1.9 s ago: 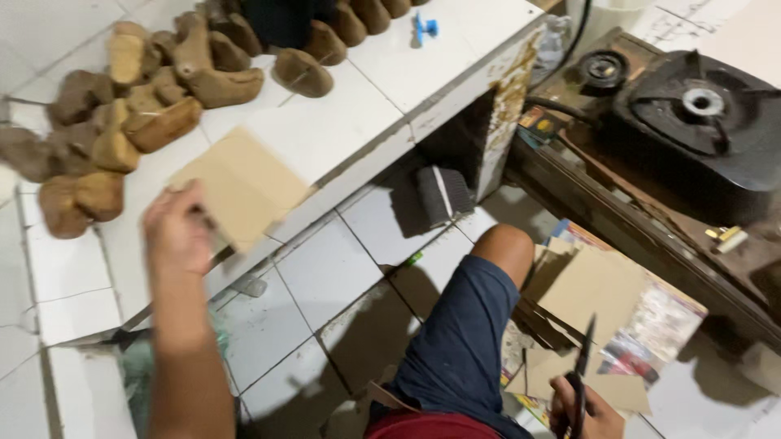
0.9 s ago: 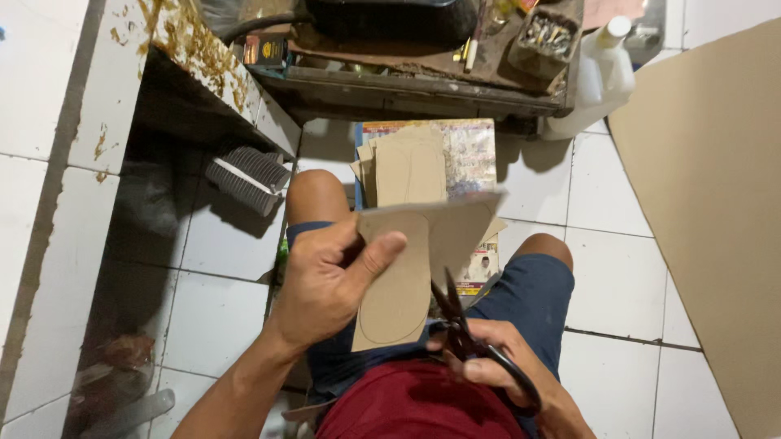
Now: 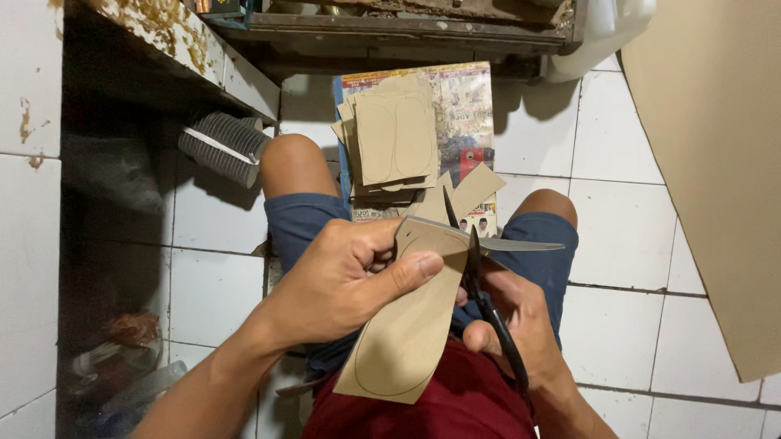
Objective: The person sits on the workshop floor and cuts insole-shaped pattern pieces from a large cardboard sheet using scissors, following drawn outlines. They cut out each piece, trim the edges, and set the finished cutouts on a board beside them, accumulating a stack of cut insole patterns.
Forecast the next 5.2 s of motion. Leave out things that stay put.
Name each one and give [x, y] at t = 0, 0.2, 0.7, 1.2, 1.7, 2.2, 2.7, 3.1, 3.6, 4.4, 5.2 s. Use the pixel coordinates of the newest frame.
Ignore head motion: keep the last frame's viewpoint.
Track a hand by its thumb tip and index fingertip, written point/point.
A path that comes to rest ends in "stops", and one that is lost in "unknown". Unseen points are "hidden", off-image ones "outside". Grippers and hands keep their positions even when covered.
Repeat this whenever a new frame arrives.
black scissors: [476, 278] [478, 283] [491, 292] [503, 295] [516, 298] [524, 297] [537, 302] [515, 295] [494, 300] [503, 304] [511, 301]
cardboard insole piece: [405, 315] [403, 317] [410, 327] [400, 268] [415, 276] [424, 264] [433, 260] [418, 231] [406, 214] [444, 224] [467, 277]
left hand: [429, 264]/[452, 258] [430, 268]/[452, 270] [442, 281]/[458, 277] [479, 276]/[479, 254] [465, 274]/[477, 282] [481, 263]/[486, 280] [487, 278]/[482, 300] [467, 263]/[451, 290] [451, 268]/[433, 278] [447, 248]/[449, 269] [452, 253]/[464, 249]
right hand: [472, 335]/[450, 266] [483, 345]/[457, 293] [506, 363]/[479, 286] [500, 355]/[475, 310] [519, 357]/[484, 309] [530, 348]/[484, 286] [555, 362]/[492, 287] [533, 357]/[486, 306] [513, 364]/[469, 314] [474, 333]/[486, 327] [488, 321]/[494, 315]

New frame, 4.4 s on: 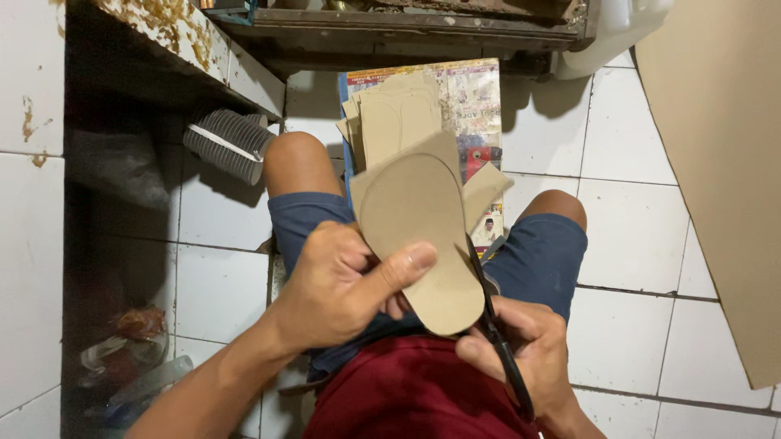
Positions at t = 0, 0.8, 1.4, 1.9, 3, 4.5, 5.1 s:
black scissors: [488, 311] [498, 307] [491, 311] [489, 310] [476, 279] [462, 290] [465, 299]
cardboard insole piece: [421, 234] [444, 287] [445, 310] [438, 323] [384, 253] [364, 259] [362, 239]
left hand: [423, 259]/[426, 279] [427, 264]/[442, 259] [436, 275]/[452, 269] [438, 284]/[453, 278] [442, 288]/[446, 263] [410, 270]/[412, 287] [396, 260]/[395, 267]
right hand: [458, 340]/[471, 334] [475, 328]/[482, 321] [463, 331]/[467, 322] [468, 329]/[463, 299] [459, 321]/[452, 293] [463, 349]/[445, 315] [463, 356]/[475, 334]

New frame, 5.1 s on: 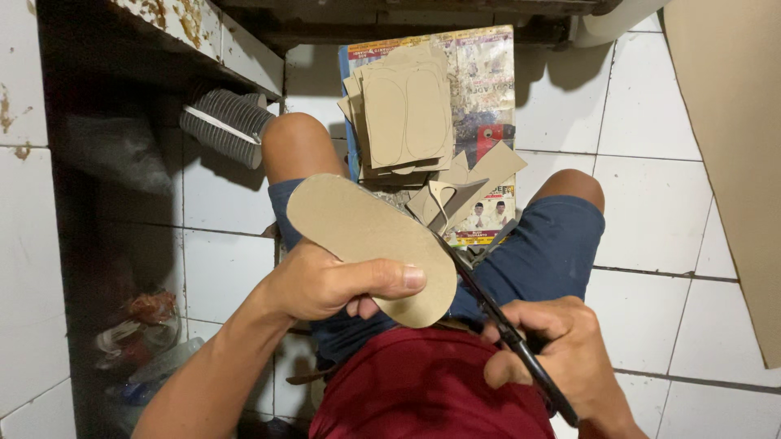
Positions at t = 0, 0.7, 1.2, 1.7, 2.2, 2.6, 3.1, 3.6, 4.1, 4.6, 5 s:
black scissors: [488, 305] [533, 252] [541, 256] [492, 259] [482, 295] [501, 313] [530, 250] [461, 177] [437, 130] [400, 81] [397, 75]
cardboard insole piece: [372, 246] [471, 242] [466, 242] [427, 244] [431, 267] [440, 251] [471, 229] [431, 110] [391, 111] [378, 77] [373, 71]
stack of outlined cardboard sheets: [403, 112] [403, 112] [403, 112] [403, 112] [403, 112] [403, 112] [403, 112] [403, 112] [392, 113] [401, 109] [405, 93]
left hand: [412, 271]/[411, 277] [441, 245]/[464, 237] [448, 264]/[459, 253] [409, 258]/[424, 226] [417, 259]/[430, 228] [410, 250]/[421, 226] [458, 247]/[463, 240] [395, 205]/[368, 167] [352, 84]/[304, 89] [324, 40]/[297, 74] [342, 62]/[282, 29]
right hand: [486, 369]/[499, 344] [479, 279]/[481, 257] [540, 271]/[498, 278] [449, 281]/[450, 268] [461, 290]/[448, 301] [474, 296]/[481, 297] [492, 261]/[493, 268] [440, 161]/[439, 175] [393, 120]/[423, 127] [329, 55]/[353, 67] [322, 50]/[347, 47]

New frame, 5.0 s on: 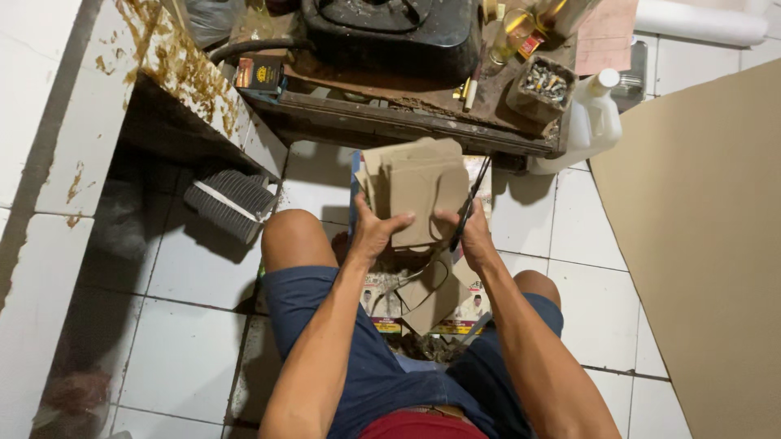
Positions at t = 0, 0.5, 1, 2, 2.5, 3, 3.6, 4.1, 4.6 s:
black scissors: [466, 210] [430, 231] outside [524, 326] [529, 353] [433, 303] [493, 349] [528, 333] [520, 350]
cardboard insole piece: [449, 205] [397, 225] outside hidden hidden hidden hidden hidden hidden
stack of outlined cardboard sheets: [410, 195] [353, 201] outside hidden hidden hidden hidden hidden hidden
cardboard remnant with one insole outline: [430, 295] [430, 295] [430, 295] [430, 295] [430, 293] [391, 260] [429, 324] [479, 296] [454, 322]
left hand: [431, 198]/[372, 163] [332, 276]/[258, 202] outside [414, 362]/[408, 331] [463, 329]/[453, 310] [413, 277]/[393, 266] [448, 357]/[456, 345] [390, 285]/[396, 272] [461, 353]/[446, 364]
right hand: [420, 189]/[429, 186] [387, 230]/[400, 182] outside [510, 318]/[503, 331] [505, 339]/[507, 356] [409, 285]/[410, 285] [465, 365]/[468, 355] [502, 335]/[504, 331] [486, 364]/[485, 359]

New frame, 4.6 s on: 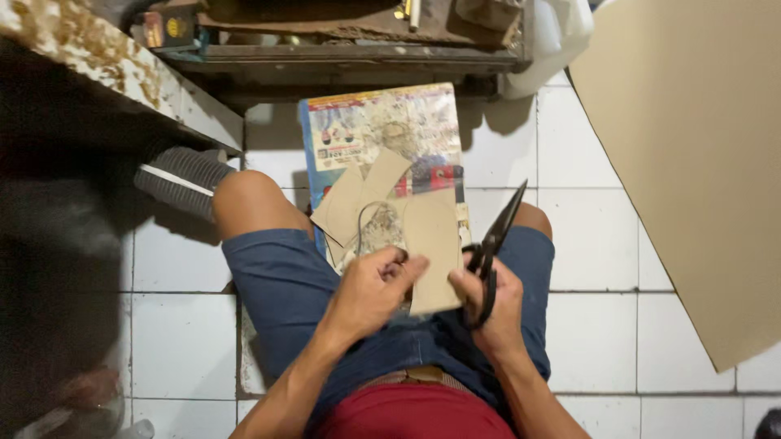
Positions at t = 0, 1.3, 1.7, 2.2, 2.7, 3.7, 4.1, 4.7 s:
black scissors: [488, 254] [441, 315] [444, 319] [455, 324] [457, 330] [455, 322] [451, 325] [466, 313]
cardboard remnant with one insole outline: [432, 250] [352, 234] [354, 251] [382, 280] [392, 302] [397, 302] [393, 303] [405, 277]
left hand: [422, 263]/[410, 278] [388, 274]/[403, 281] [376, 263]/[389, 283] [400, 294]/[411, 308] [383, 290]/[392, 313] [385, 285]/[391, 324] [379, 279]/[390, 306] [402, 292]/[418, 270]
right hand: [454, 273]/[454, 269] [428, 359]/[422, 318] [424, 353]/[434, 335] [427, 341]/[431, 330] [428, 349]/[427, 314] [433, 351]/[430, 326] [431, 345]/[434, 333] [449, 321]/[449, 329]

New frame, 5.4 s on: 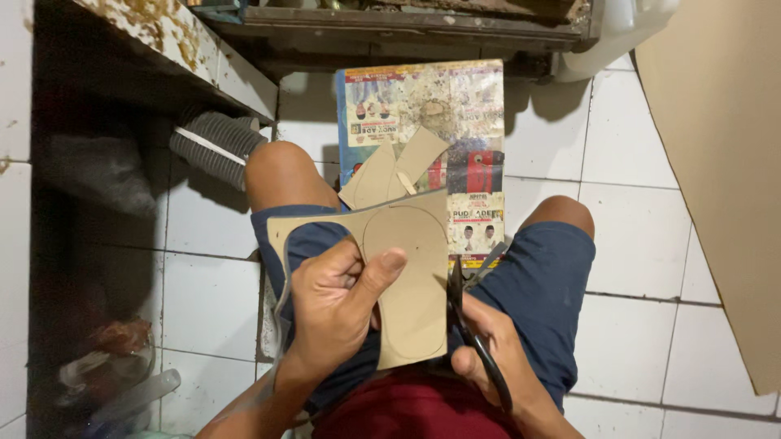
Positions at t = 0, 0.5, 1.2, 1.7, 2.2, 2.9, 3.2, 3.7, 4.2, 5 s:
black scissors: [459, 317] [468, 311] [474, 316] [470, 318] [476, 308] [481, 308] [485, 312] [482, 311] [473, 311] [466, 321]
cardboard remnant with one insole outline: [406, 279] [418, 306] [415, 314] [401, 321] [387, 284] [387, 286] [391, 292] [381, 276] [370, 256] [383, 251]
left hand: [390, 261]/[400, 257] [407, 281]/[418, 274] [414, 283]/[416, 294] [415, 287]/[388, 312] [409, 237]/[411, 225] [430, 278]/[445, 282] [434, 288]/[448, 293] [426, 283]/[434, 293] [410, 278]/[409, 294] [401, 266]/[406, 273]
right hand: [463, 358]/[431, 289] [459, 348]/[435, 290] [470, 358]/[461, 335] [466, 360]/[452, 330] [469, 354]/[456, 325] [478, 352]/[451, 312] [488, 364]/[463, 321] [490, 359]/[452, 309] [478, 364]/[451, 319] [468, 377]/[454, 343]

